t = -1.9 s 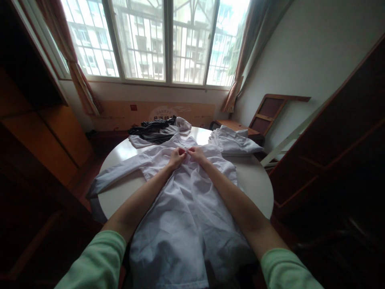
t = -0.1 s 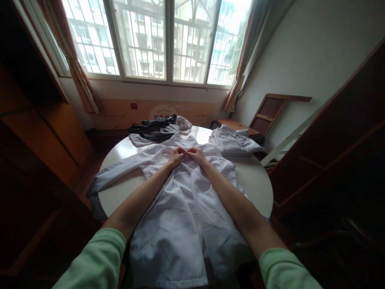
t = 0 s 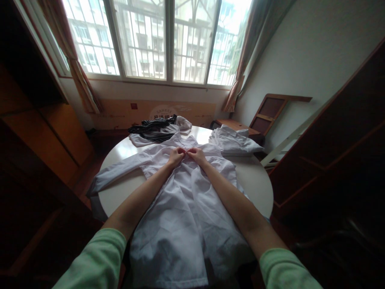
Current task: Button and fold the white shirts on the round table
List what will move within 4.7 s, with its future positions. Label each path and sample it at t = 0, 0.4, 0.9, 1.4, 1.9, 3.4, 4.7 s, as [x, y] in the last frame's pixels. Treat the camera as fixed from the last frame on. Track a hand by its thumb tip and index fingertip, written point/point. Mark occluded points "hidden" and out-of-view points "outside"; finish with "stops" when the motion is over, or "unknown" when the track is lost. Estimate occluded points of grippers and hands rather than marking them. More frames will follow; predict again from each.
right hand: [187, 153]/[185, 153] [187, 153]/[185, 153] [186, 153]/[186, 153] [187, 152]/[187, 153] [187, 152]/[188, 154] [229, 169]/[227, 170] [210, 224]/[216, 209]

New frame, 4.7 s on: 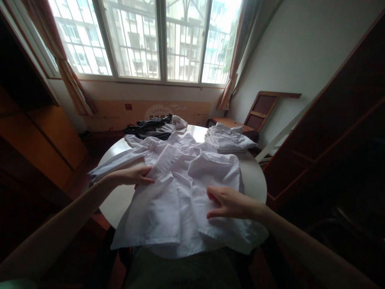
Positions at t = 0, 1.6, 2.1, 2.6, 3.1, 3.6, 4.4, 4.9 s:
white long-sleeved shirt: [182, 178] [192, 192] [188, 189] stops
right hand: [206, 218]/[212, 203] [283, 181]/[273, 177] unknown

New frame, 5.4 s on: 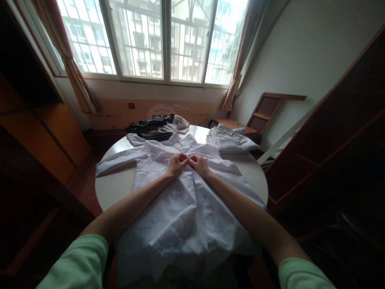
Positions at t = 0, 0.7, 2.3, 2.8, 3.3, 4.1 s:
white long-sleeved shirt: [189, 189] [189, 189] [188, 186] [189, 186] [192, 163] [190, 162]
left hand: [189, 160]/[188, 160] [188, 160]/[185, 162] [152, 156]/[148, 157] [146, 157]/[141, 154] [144, 122]/[141, 118] [177, 178]/[177, 178]

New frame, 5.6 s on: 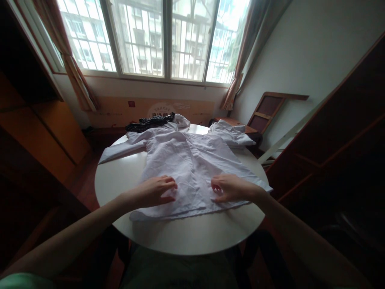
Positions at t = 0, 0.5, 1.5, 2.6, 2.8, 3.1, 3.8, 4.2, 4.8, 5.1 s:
left hand: [175, 200]/[178, 192] [185, 207]/[190, 203] [184, 160]/[186, 160] [184, 157]/[185, 157] [186, 156]/[186, 155] [182, 158]/[188, 158] [185, 161]/[187, 163] [185, 161]/[187, 163] [185, 160]/[185, 159] [184, 159]/[185, 157]
right hand: [216, 198]/[217, 192] [220, 188]/[218, 189] [185, 158]/[188, 157] [190, 157]/[191, 159] [192, 157]/[194, 158] [193, 158]/[193, 159] [189, 161]/[192, 163] stops

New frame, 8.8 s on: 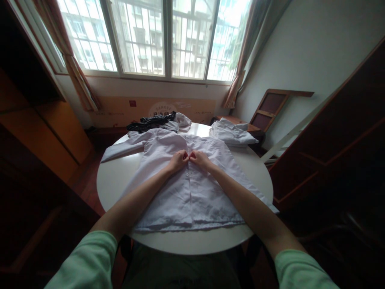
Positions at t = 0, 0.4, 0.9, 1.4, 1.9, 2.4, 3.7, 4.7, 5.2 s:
left hand: [189, 157]/[187, 160] [188, 157]/[187, 159] [187, 158]/[186, 159] [189, 157]/[187, 159] [189, 156]/[187, 159] [189, 156]/[184, 158] [186, 156]/[185, 156] [184, 161]/[188, 155] [185, 176]/[186, 178]
right hand: [189, 158]/[189, 158] [189, 158]/[189, 158] [189, 158]/[189, 159] [189, 158]/[189, 158] [189, 158]/[189, 158] [188, 157]/[189, 157] [189, 157]/[189, 158] [186, 176]/[190, 172] [186, 179]/[189, 174]

